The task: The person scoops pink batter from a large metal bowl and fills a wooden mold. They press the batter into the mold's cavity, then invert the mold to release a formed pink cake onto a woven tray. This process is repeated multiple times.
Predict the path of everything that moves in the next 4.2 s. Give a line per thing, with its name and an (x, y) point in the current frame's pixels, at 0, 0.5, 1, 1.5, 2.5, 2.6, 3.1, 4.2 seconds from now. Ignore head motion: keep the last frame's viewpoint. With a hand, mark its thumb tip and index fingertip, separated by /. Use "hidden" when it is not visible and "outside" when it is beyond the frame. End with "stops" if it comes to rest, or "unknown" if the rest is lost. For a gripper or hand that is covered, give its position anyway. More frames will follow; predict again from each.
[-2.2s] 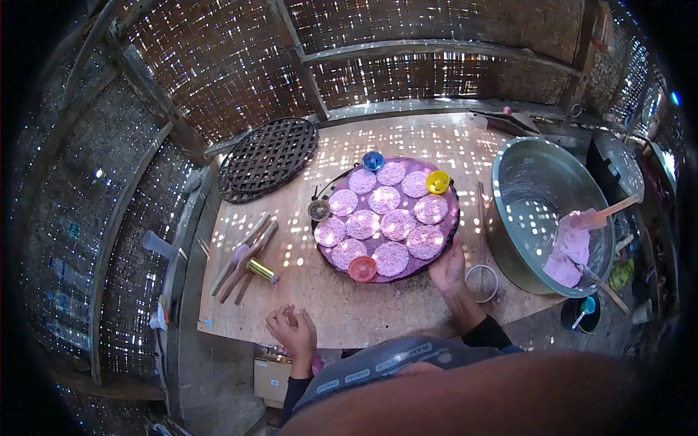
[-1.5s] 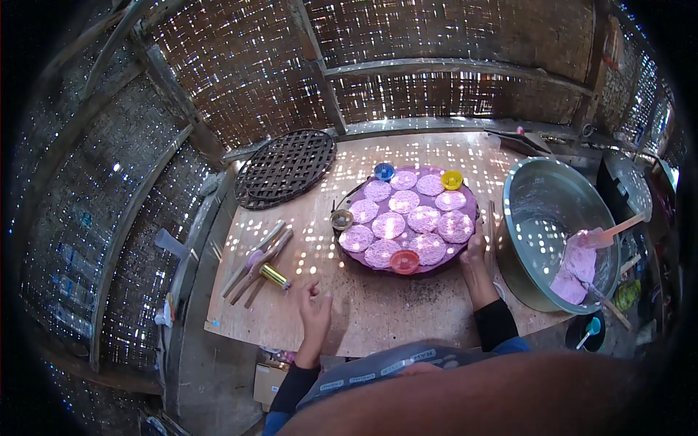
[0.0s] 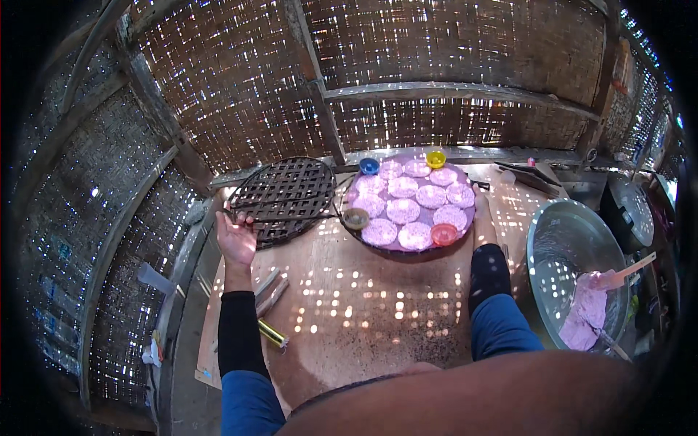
round tray of pink cakes: (411, 203) (416, 219) outside stops
left hand: (217, 212)/(231, 200) (246, 242)/(251, 237) (239, 303)/(234, 292) outside unknown
right hand: (471, 181)/(459, 181) (473, 193)/(466, 192) (461, 174)/(465, 166) (292, 391)/(280, 386) unknown

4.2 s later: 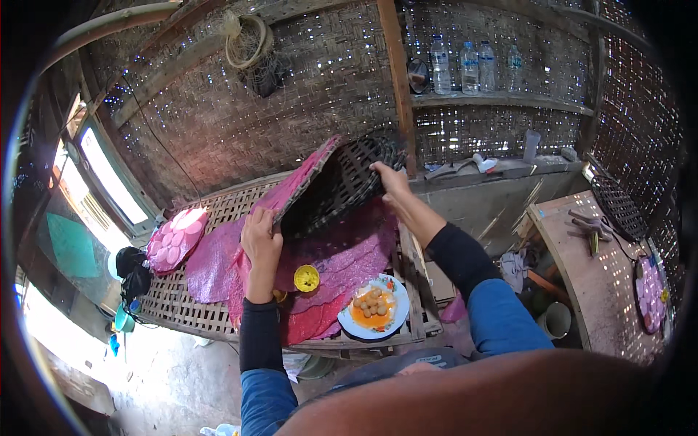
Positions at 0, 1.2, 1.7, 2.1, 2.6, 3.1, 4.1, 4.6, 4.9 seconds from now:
stack of black woven trays: (347, 180) (607, 320) stops
round pink printed mesh mat: hidden hidden hidden (280, 224) (276, 209) (299, 158) (676, 239) (624, 292) (615, 298)
woven tray piled with pink mats: (292, 194) (328, 238) (333, 234) (444, 214) stops
left hand: (274, 223)/(274, 215) (313, 271)/(307, 246) (316, 272)/(307, 253) (304, 308)/(292, 301) (328, 390)/(320, 385) (375, 375)/(374, 376) (580, 278)/(581, 265) (572, 250)/(569, 241) (579, 249)/(573, 242)
right hand: (373, 163)/(377, 167) (607, 362)/(607, 359) (598, 359)/(586, 377) (458, 271)/(459, 270) (319, 221)/(311, 220) (364, 129)/(362, 118) unknown

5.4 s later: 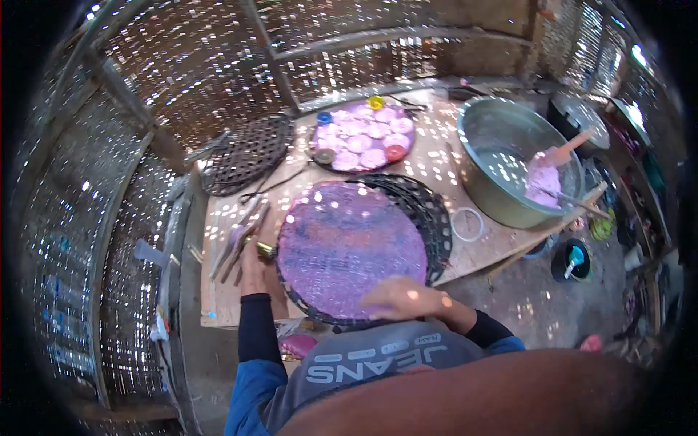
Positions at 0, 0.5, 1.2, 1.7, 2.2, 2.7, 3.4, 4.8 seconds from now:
white ring mold: (467, 225) (465, 223) (334, 287) stops
brass press barrel with wooden handles: (249, 242) (232, 249) (251, 317) (271, 281) (298, 285) (298, 292) (292, 288) (242, 300)
wooden-handled press plunger: (236, 235) (224, 243) (243, 293) (264, 263) (288, 272) (288, 281) (285, 277) (230, 282)
left hand: (255, 234)/(259, 234) (231, 240)/(232, 243) (283, 304)/(269, 289) (210, 259)/(214, 231) (233, 253)/(246, 255) (240, 267)/(249, 277) (234, 268)/(242, 278) (268, 280)/(260, 276)
right hand: (376, 315)/(365, 304) (470, 243)/(466, 237) (358, 262)/(349, 256) (344, 247)/(355, 265) (345, 238)/(366, 270) (344, 251)/(369, 275) (336, 256)/(381, 258) (354, 278)/(332, 264)

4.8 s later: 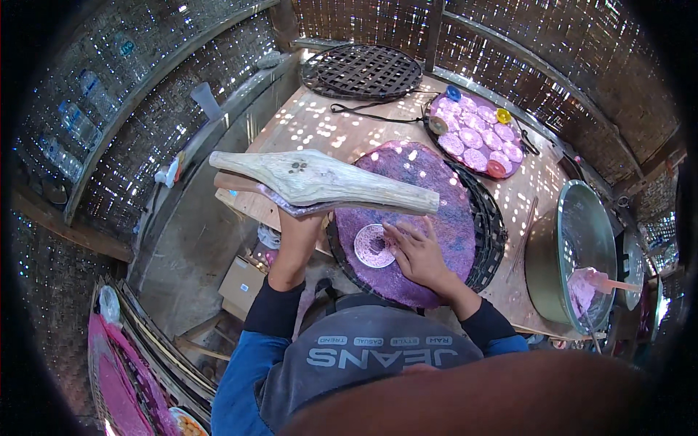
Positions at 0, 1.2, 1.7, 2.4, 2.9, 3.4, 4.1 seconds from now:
brass press barrel with wooden handles: (297, 203) (300, 201) (298, 202) (294, 203) (337, 234) (449, 244) (397, 283)
wooden-handled press plunger: (305, 178) (308, 175) (304, 175) (300, 177) (348, 209) (472, 250) (571, 326)
left hand: (325, 198)/(321, 189) (333, 198)/(319, 178) (329, 195)/(322, 185) (325, 203)/(317, 184) (373, 225)/(369, 202) (442, 248)/(453, 231) (417, 298)/(428, 274)
right hand: (397, 251)/(389, 224) (410, 254)/(402, 231) (402, 247)/(397, 224) (405, 247)/(393, 229) (460, 219)/(462, 197) (502, 170)/(499, 158) (633, 333)/(638, 333)

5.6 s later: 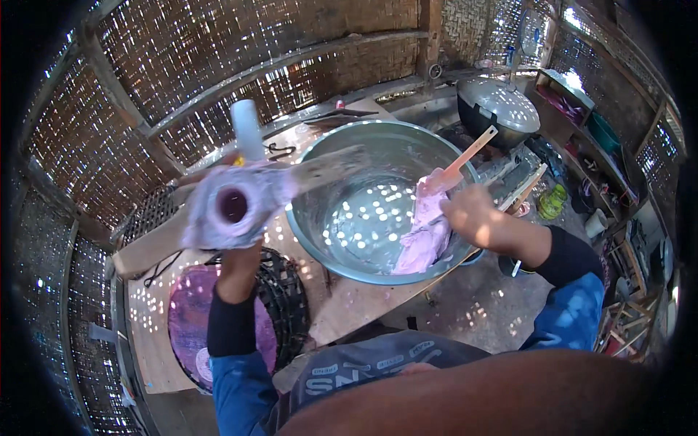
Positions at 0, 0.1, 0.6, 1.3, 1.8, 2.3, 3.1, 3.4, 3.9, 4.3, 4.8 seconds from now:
brass press barrel with wooden handles: (232, 205) (290, 196) (355, 220) (339, 213) (337, 209) (321, 207) (338, 192) (363, 199) (381, 186) (349, 152) (336, 141)
wooden-handled press plunger: (250, 147) (302, 143) (348, 178) (331, 179) (338, 176) (323, 174) (333, 164) (345, 161) (343, 150) (327, 127) (320, 120)
wood-handled batter knife: (458, 213) (471, 200) (476, 190) (453, 234) (448, 233) (428, 225) (468, 202) (467, 175) (458, 207) (457, 178) (428, 224)
left hand: (248, 188)/(236, 161) (320, 185)/(307, 155) (373, 223)/(361, 193) (367, 214)/(339, 182) (368, 212)/(337, 176) (349, 202)/(330, 181) (361, 197)/(347, 175) (379, 203)/(374, 179) (384, 178)/(381, 166) (361, 151)/(358, 143) (360, 147)/(340, 135)
right hand: (453, 214)/(449, 209) (450, 216)/(448, 212) (470, 202)/(465, 201) (440, 255)/(444, 252) (434, 257)/(432, 255) (421, 250)/(420, 245) (496, 198)/(491, 187) (500, 183)/(491, 172) (435, 219)/(426, 203) (476, 204)/(477, 192) (448, 236)/(445, 223)

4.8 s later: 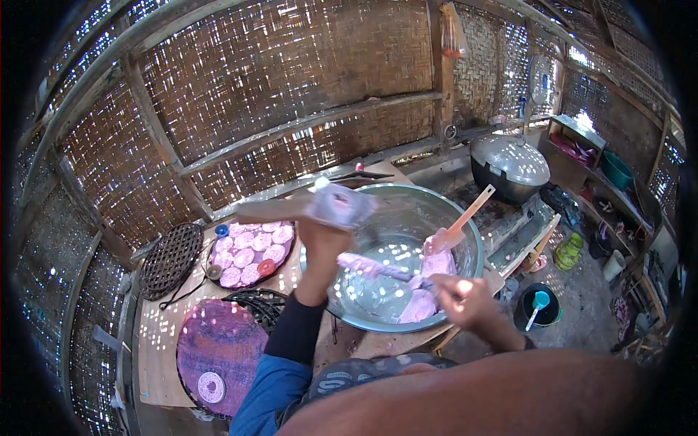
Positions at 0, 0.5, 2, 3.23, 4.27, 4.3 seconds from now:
brass press barrel with wooden handles: (336, 205) (202, 261) (214, 361) (193, 375) stops
wooden-handled press plunger: (322, 185) (298, 270) (191, 344) (188, 351) (194, 355) (194, 356)
wood-handled batter knife: (417, 281) (456, 273) (251, 370) hidden hidden hidden
left hand: (357, 211)/(339, 199) (218, 257)/(215, 226) (233, 372)/(223, 358) (136, 356)/(137, 345) (143, 358)/(145, 349) (145, 360)/(146, 352)
right hand: (438, 292)/(436, 280) (436, 254)/(430, 242) (207, 384)/(190, 320) (208, 335)/(232, 359) (210, 346)/(228, 362) (210, 346)/(227, 362)

